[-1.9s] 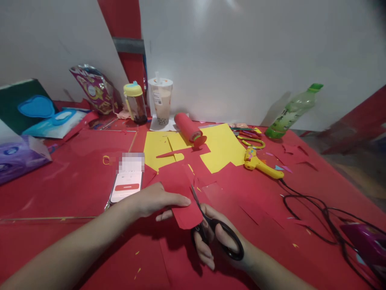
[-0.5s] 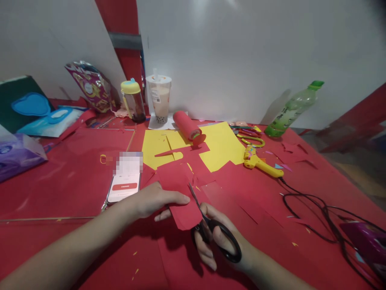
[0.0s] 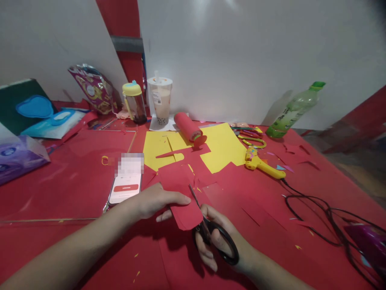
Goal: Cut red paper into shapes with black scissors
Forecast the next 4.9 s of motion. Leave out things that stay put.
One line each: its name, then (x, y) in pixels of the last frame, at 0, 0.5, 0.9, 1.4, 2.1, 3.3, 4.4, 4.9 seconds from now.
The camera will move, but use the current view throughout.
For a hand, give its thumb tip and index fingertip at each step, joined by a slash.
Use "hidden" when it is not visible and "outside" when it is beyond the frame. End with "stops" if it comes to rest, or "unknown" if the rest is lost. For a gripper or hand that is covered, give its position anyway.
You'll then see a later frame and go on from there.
black scissors: (207, 227) (208, 227) (208, 228) (208, 229) (208, 228) (206, 227) (208, 217) (222, 204)
red paper piece with rounded end: (182, 201) (182, 204) (183, 204) (183, 205) (183, 204) (182, 204) (181, 190) (186, 201)
left hand: (190, 199)/(167, 214) (189, 205)/(168, 215) (190, 205)/(167, 218) (190, 206)/(166, 220) (192, 205)/(171, 220) (192, 205)/(174, 220) (186, 182)/(166, 202) (194, 204)/(171, 220)
right hand: (214, 234)/(206, 229) (216, 231)/(205, 230) (215, 232)/(203, 229) (217, 231)/(203, 229) (213, 233)/(204, 230) (212, 235)/(205, 230) (214, 213)/(206, 221) (203, 205)/(212, 202)

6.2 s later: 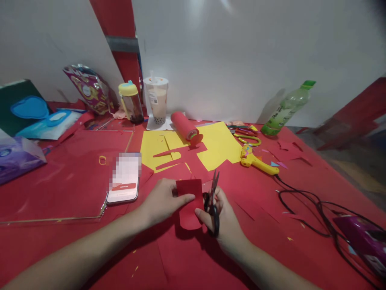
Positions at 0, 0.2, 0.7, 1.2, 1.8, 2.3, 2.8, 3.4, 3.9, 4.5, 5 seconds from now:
black scissors: (212, 205) (211, 205) (203, 218) (200, 221) (202, 217) (201, 216) (204, 215) (205, 215) (206, 214) stops
red paper piece with rounded end: (190, 205) (186, 199) (171, 174) (175, 183) (176, 184) (179, 187) (184, 199) (186, 199) stops
left hand: (195, 196)/(192, 204) (190, 191)/(184, 199) (175, 170)/(173, 174) (180, 177)/(175, 170) (182, 177)/(176, 171) (185, 180)/(179, 172) (192, 190)/(191, 187) (194, 192)/(192, 189) stops
right hand: (196, 209)/(212, 205) (194, 206)/(212, 204) (201, 228)/(202, 219) (199, 230)/(199, 222) (203, 221)/(199, 219) (199, 220)/(198, 219) (200, 220)/(199, 215) stops

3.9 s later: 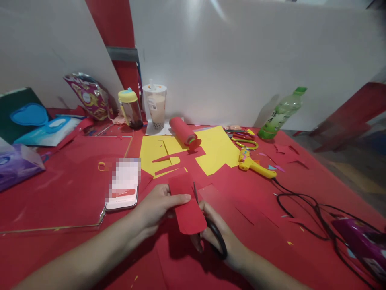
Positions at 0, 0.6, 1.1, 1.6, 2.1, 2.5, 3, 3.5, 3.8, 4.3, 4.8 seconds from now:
black scissors: (205, 220) (204, 218) (204, 217) (207, 219) (206, 219) (206, 220) (211, 210) (212, 210) (211, 210) (210, 209) (207, 208)
red paper piece with rounded end: (188, 204) (187, 203) (187, 202) (189, 209) (189, 208) (182, 195) (178, 189) (190, 205) (190, 205) (189, 204) (186, 202)
left hand: (195, 197)/(192, 198) (193, 197)/(193, 194) (194, 196)/(192, 196) (195, 201)/(194, 198) (196, 201)/(195, 201) (191, 187)/(189, 183) (186, 182)/(183, 179) (196, 200)/(197, 201) (194, 195)/(194, 198) (191, 194)/(190, 197) (186, 191)/(188, 193)
right hand: (200, 226)/(201, 224) (198, 225)/(200, 222) (200, 223)/(200, 222) (208, 220)/(197, 224) (207, 221)/(197, 225) (208, 219)/(199, 222) (201, 210)/(207, 212) (194, 211)/(212, 209) stops

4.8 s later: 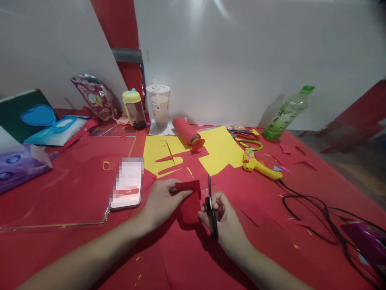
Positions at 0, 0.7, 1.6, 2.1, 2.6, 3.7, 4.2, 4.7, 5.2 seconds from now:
black scissors: (211, 209) (203, 218) (208, 213) (210, 216) hidden (211, 220) (210, 220) stops
red paper piece with rounded end: (190, 202) (178, 187) (191, 206) (192, 209) (193, 211) (193, 213) (192, 210) (191, 209) (190, 207)
left hand: (189, 192)/(192, 193) (183, 177)/(177, 173) (195, 192)/(194, 191) (197, 193)/(194, 191) (199, 197)/(197, 195) (198, 197)/(199, 192) (198, 195)/(198, 191) (196, 195)/(195, 190) (198, 193)/(192, 183)
right hand: (196, 213)/(213, 208) (208, 223)/(203, 222) (211, 220)/(204, 219) (215, 222)/(204, 221) unknown

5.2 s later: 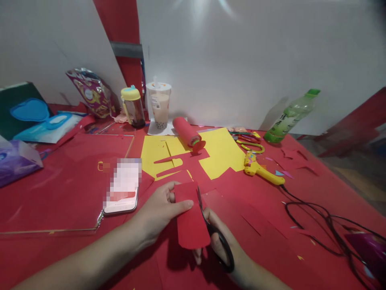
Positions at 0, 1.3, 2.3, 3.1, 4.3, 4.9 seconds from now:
black scissors: (210, 228) (209, 226) (215, 228) (213, 229) (211, 226) (225, 213)
red paper piece with rounded end: (191, 216) (192, 217) (195, 223) (194, 224) (195, 223) (191, 236)
left hand: (199, 201)/(193, 189) (200, 203)/(194, 192) (204, 210)/(197, 197) (203, 209)/(198, 199) (205, 208)/(199, 198) (201, 220)/(196, 199)
right hand: (214, 234)/(201, 236) (210, 235)/(204, 233) (217, 234)/(202, 234) (217, 233)/(202, 234) (212, 233)/(207, 230) (209, 215)/(217, 211)

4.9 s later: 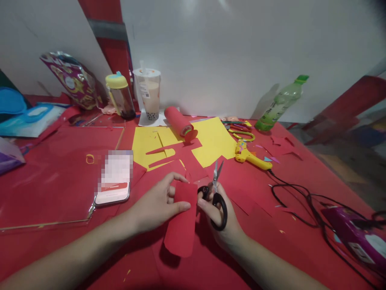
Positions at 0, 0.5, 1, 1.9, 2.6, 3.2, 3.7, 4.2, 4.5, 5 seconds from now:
black scissors: (214, 196) (211, 199) (216, 194) (217, 194) (211, 198) (209, 199) (205, 203) (196, 209) (195, 213) (195, 215)
red paper piece with rounded end: (182, 219) (181, 222) (183, 210) (184, 212) (180, 212) (183, 201) (175, 186) (165, 174) (167, 180) (170, 186)
left hand: (191, 204)/(187, 186) (189, 208)/(191, 190) (195, 197)/(195, 196) (193, 200)/(184, 200) (186, 202)/(174, 208) (184, 192)/(180, 207) (173, 180)/(166, 192) (164, 168)/(158, 181) (166, 174)/(157, 188) (168, 178)/(161, 190)
right hand: (198, 199)/(207, 195) (193, 201)/(210, 195) (197, 195)/(214, 191) (199, 195)/(215, 191) (196, 197)/(214, 194) (192, 199)/(212, 196) (191, 206)/(200, 199) (203, 228)/(194, 206) (206, 237)/(192, 213) (205, 231)/(192, 215)

